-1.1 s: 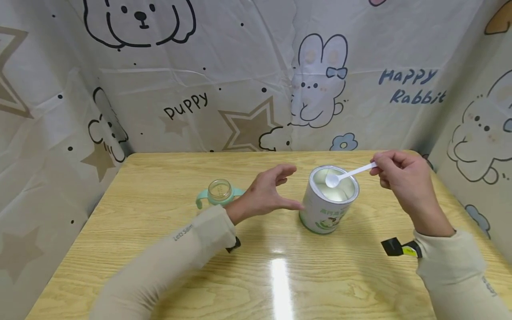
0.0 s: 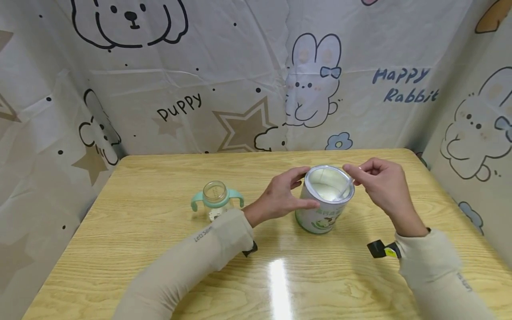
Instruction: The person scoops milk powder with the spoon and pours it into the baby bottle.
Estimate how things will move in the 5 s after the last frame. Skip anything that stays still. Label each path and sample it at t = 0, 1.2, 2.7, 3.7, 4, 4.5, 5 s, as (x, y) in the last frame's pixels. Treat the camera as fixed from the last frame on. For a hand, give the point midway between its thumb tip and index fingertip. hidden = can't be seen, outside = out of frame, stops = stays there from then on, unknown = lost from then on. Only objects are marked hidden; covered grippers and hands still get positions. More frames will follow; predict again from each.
white plastic measuring spoon: (346, 188) (323, 192) (341, 182) (341, 175) (340, 171) (334, 167) (323, 163)
left hand: (314, 186) (315, 186) (314, 186) (309, 185) (302, 182) (291, 179) (279, 175)
right hand: (347, 172) (322, 186) (356, 170) (358, 163) (357, 159) (351, 155) (338, 150)

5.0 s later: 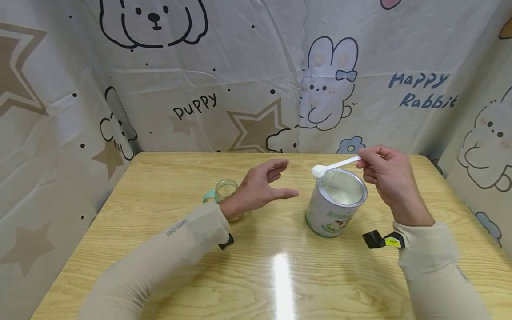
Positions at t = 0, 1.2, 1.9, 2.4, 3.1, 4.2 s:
white plastic measuring spoon: (337, 165) (304, 162) (283, 165) (269, 167) (249, 171) (240, 183)
left hand: (291, 176) (263, 175) (239, 178) (233, 185) stops
right hand: (353, 153) (322, 150) (300, 152) (286, 155) (265, 161) (251, 175)

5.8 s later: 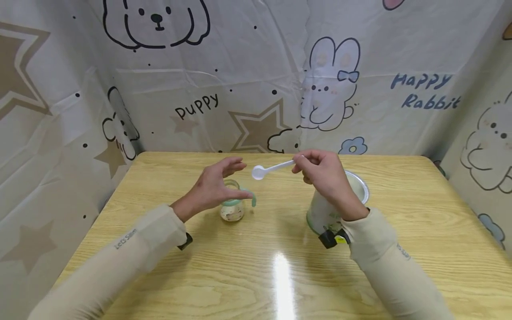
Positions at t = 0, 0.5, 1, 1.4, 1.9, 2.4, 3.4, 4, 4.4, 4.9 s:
white plastic measuring spoon: (274, 168) (293, 167) (315, 169) (328, 170) (344, 171) (356, 180) (345, 194) (348, 189) (355, 185) (355, 182)
left hand: (247, 176) (261, 176) (277, 180) (291, 183) (304, 186) (317, 187) (327, 189) stops
right hand: (292, 161) (312, 159) (335, 161) (348, 162) (363, 164) (370, 167) (349, 185) (360, 177) (372, 177) (372, 174)

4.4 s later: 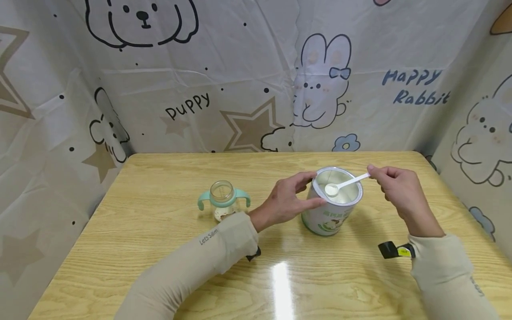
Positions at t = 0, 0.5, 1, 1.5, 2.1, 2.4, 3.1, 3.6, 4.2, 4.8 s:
white plastic measuring spoon: (348, 183) (348, 180) (346, 171) (340, 167) (325, 163) (317, 161) (297, 162) (281, 161) (263, 166) (248, 171)
left hand: (320, 187) (319, 187) (309, 184) (294, 182) (276, 175) (267, 172) (247, 173) (233, 177) (226, 188) (224, 190)
right hand: (365, 174) (365, 171) (364, 163) (359, 159) (344, 155) (335, 152) (315, 150) (298, 150) (281, 155) (265, 159)

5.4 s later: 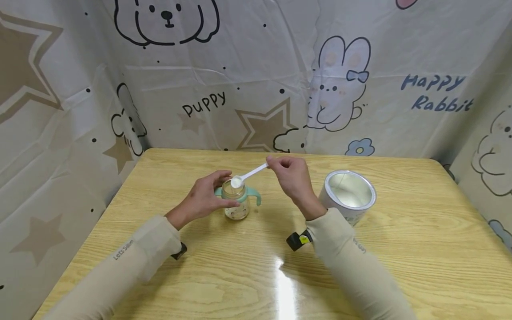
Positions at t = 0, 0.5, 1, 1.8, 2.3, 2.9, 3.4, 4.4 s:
white plastic measuring spoon: (250, 174) (248, 181) (248, 181) (260, 169) (279, 167) (300, 166) (316, 168) (355, 180)
left hand: (236, 187) (236, 187) (236, 187) (241, 179) (255, 174) (269, 174) (278, 177) (312, 190)
right hand: (267, 163) (261, 169) (263, 175) (278, 163) (298, 160) (320, 158) (335, 161) (377, 171)

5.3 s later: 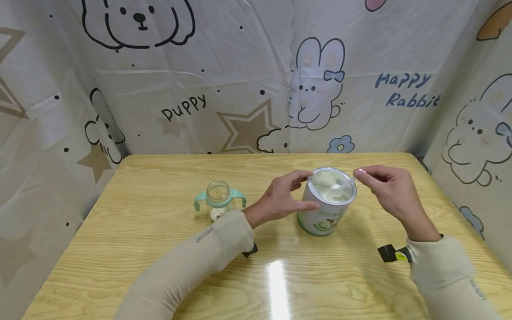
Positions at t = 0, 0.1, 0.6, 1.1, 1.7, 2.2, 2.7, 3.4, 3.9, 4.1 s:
white plastic measuring spoon: (342, 184) (343, 188) (335, 196) (333, 188) (343, 186) (343, 182) (342, 176) (336, 167) (320, 166) (315, 166)
left hand: (314, 189) (315, 189) (315, 189) (315, 189) (314, 189) (312, 188) (300, 186) (281, 179) (267, 176) (261, 176)
right hand: (352, 174) (348, 177) (333, 186) (339, 173) (359, 172) (360, 168) (360, 162) (353, 154) (337, 151) (332, 151)

